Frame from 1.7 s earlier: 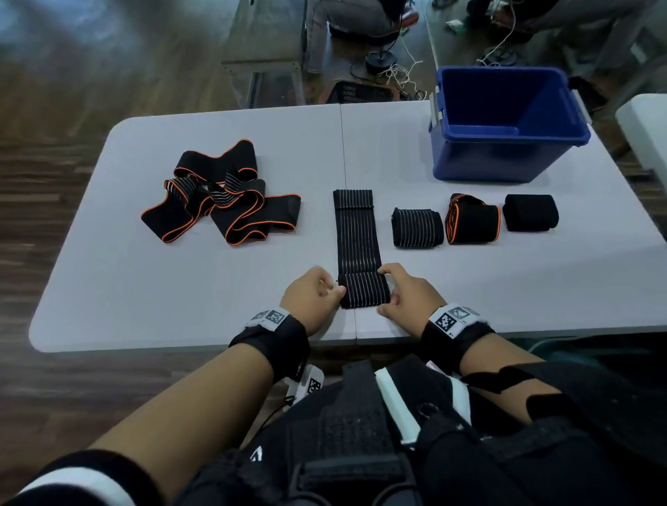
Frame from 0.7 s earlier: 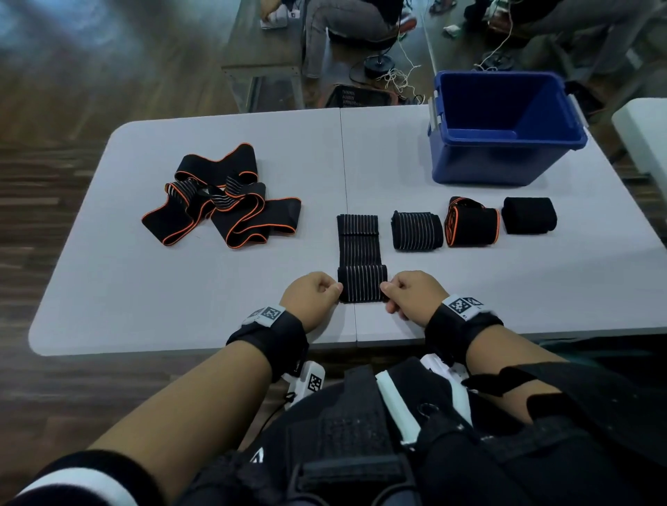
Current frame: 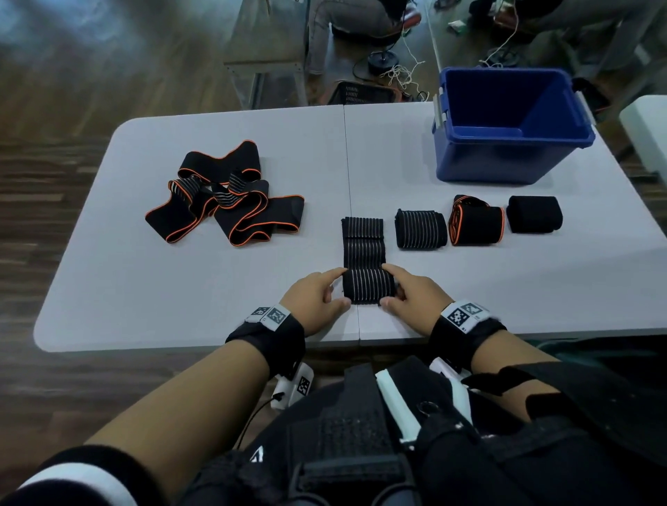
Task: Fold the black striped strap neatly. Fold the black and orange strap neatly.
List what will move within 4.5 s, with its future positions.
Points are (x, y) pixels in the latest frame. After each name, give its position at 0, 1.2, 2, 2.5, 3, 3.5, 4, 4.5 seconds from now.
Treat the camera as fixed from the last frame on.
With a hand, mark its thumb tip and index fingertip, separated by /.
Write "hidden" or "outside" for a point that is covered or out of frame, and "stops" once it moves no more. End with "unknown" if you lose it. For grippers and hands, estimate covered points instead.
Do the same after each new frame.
black striped strap: (366, 265) (352, 278) (380, 275) (493, 277) (592, 250) (588, 241) stops
left hand: (348, 298)/(348, 268) (343, 298)/(342, 256) (370, 283)/(348, 272) (461, 283)/(440, 274) (547, 252)/(528, 253) (505, 246)/(501, 251) (275, 235)/(275, 242) (207, 199)/(200, 194)
right hand: (382, 297)/(384, 263) (354, 283)/(359, 248) (391, 269)/(404, 262) (484, 273)/(499, 281) (580, 261)/(592, 262) (551, 230)/(560, 229) (342, 232)/(348, 232) (263, 196)/(267, 194)

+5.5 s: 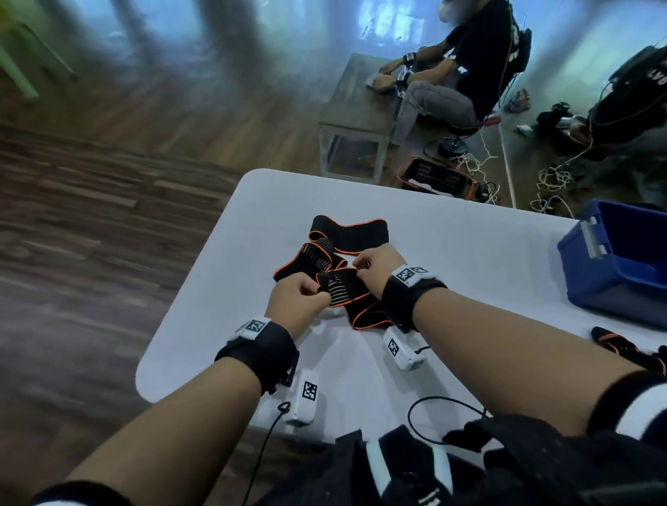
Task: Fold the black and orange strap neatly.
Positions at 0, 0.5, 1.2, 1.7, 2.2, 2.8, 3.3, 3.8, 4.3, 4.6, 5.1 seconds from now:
black and orange strap: (352, 292) (366, 299) (511, 207) (582, 255) (619, 250) outside (591, 246) (496, 315) (466, 350) (466, 342) (468, 338)
left hand: (324, 301)/(318, 299) (331, 278)/(324, 278) (526, 118)/(534, 97) (623, 142)/(631, 123) (660, 135)/outside outside (624, 188)/(657, 127) (499, 248)/(508, 218) (456, 277)/(465, 259) (442, 272)/(458, 257) (427, 425)/(457, 407)
right hand: (360, 271)/(351, 267) (384, 263)/(376, 264) (562, 116)/(575, 91) (643, 154)/outside outside outside (609, 263)/(637, 228) (511, 402)/(511, 364) (496, 416)/(496, 394) (524, 403)/(509, 408) (527, 442)/(502, 418)

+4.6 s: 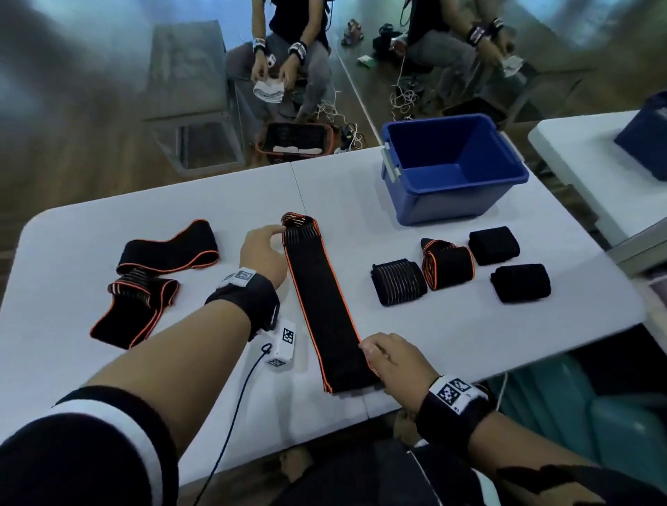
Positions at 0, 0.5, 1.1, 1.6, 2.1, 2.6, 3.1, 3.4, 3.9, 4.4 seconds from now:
left hand: (272, 251)/(284, 230) (289, 410)/(316, 376) (328, 412)/(329, 375) (320, 364)/(309, 354) (326, 373)/(317, 351) (324, 366)/(321, 363) (314, 368)/(315, 348) (310, 345)/(313, 361) (312, 346)/(309, 337) (319, 367)/(312, 332)
right hand: (367, 343)/(360, 353) (385, 372)/(360, 363) (366, 383)/(355, 368) (354, 354)/(356, 334) (350, 352)/(344, 326) (345, 355)/(339, 344) (350, 352)/(340, 344) (345, 336)/(366, 348) (347, 342)/(348, 332) (354, 363)/(344, 321)

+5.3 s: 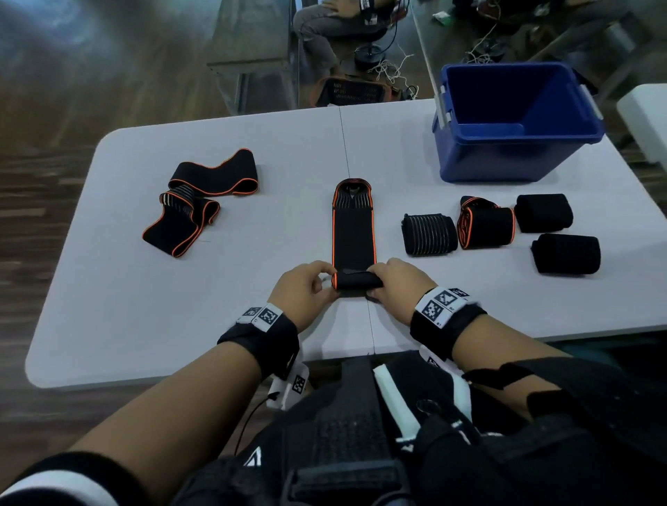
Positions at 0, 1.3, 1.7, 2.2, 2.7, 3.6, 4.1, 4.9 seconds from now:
black and orange strap: (354, 239) (353, 251) (354, 264) (350, 264) (411, 297) (518, 284) hidden hidden
black and orange strap: (192, 198) (192, 198) (192, 198) (192, 198) (192, 198) (192, 198) (192, 198) (205, 193)
left hand: (337, 288)/(336, 276) (333, 293)/(339, 258) (338, 265)/(326, 258) (334, 269)/(326, 266) (382, 294)/(377, 300) (466, 270)/(462, 272) (360, 255)/(360, 256) (172, 212)/(164, 198)
right hand: (368, 289)/(370, 279) (373, 292)/(366, 259) (369, 265)/(379, 255) (364, 270)/(367, 258) (425, 300)/(431, 292) (539, 264)/(539, 257) (412, 232)/(413, 226) (254, 232)/(261, 229)

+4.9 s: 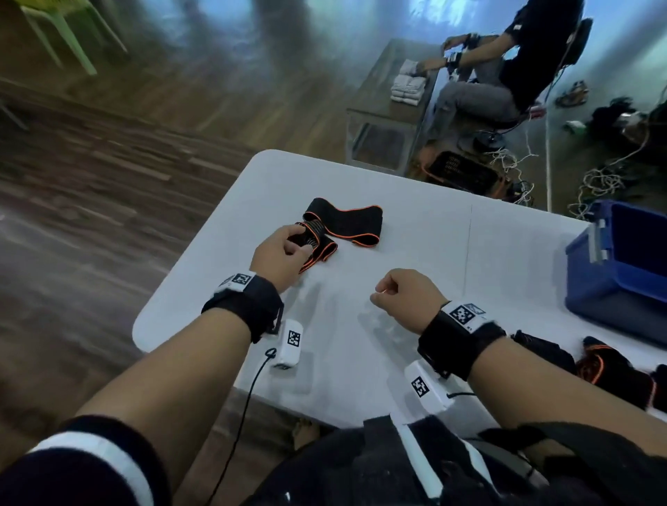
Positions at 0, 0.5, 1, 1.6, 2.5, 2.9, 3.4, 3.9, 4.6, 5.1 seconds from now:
black and orange strap: (325, 230) (326, 230) (306, 256) (299, 268) (419, 268) (447, 264) (482, 300) (474, 271) (485, 254) (519, 227)
left hand: (308, 246)/(304, 230) (295, 215)/(298, 218) (233, 262)/(233, 255) (218, 282)/(219, 274) (386, 227)/(392, 228) (480, 221)/(467, 222) (524, 223)/(518, 229) (496, 206)/(510, 195) (570, 185)/(578, 173) (611, 114)/(623, 95)
right hand: (373, 294)/(379, 293) (365, 297)/(371, 298) (316, 222)/(316, 217) (309, 216)/(314, 205) (457, 211)/(443, 197) (491, 221)/(481, 205) (528, 235)/(533, 217) (577, 213)/(589, 218) (570, 205)/(594, 182) (608, 194)/(610, 194)

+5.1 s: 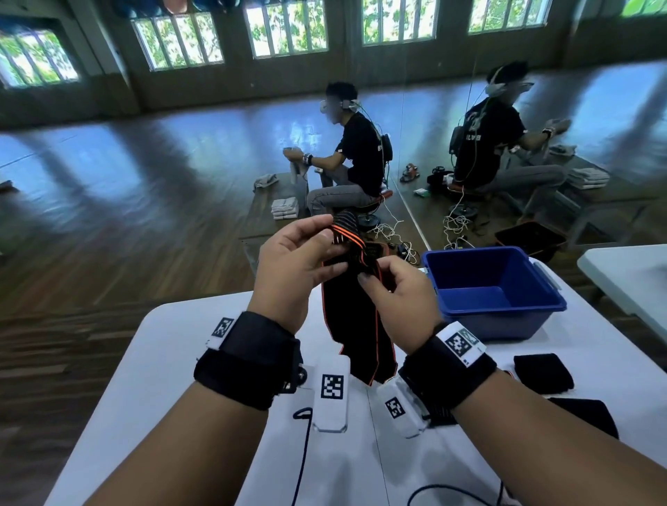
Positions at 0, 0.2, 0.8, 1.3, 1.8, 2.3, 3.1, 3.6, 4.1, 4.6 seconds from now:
black and orange strap: (355, 303) (368, 315) (357, 323) (332, 351) (346, 429) (344, 412) (340, 406) (339, 393) (334, 397) (328, 397)
left hand: (327, 236)/(331, 223) (330, 262)/(320, 265) (347, 307)/(345, 279) (317, 311)/(311, 282) (322, 377)/(328, 352) (322, 368)/(328, 352) outside/(335, 475) (332, 456)/(323, 442) (336, 463)/(333, 454) (334, 484)/(334, 445)
right hand: (364, 273)/(366, 273) (382, 261)/(381, 270) (358, 277)/(361, 279) (350, 423)/(338, 385) (373, 495)/(363, 460) (363, 468)/(362, 455) (378, 503)/(358, 478) (363, 455)/(366, 431) (359, 454)/(355, 441) (363, 472)/(351, 436)

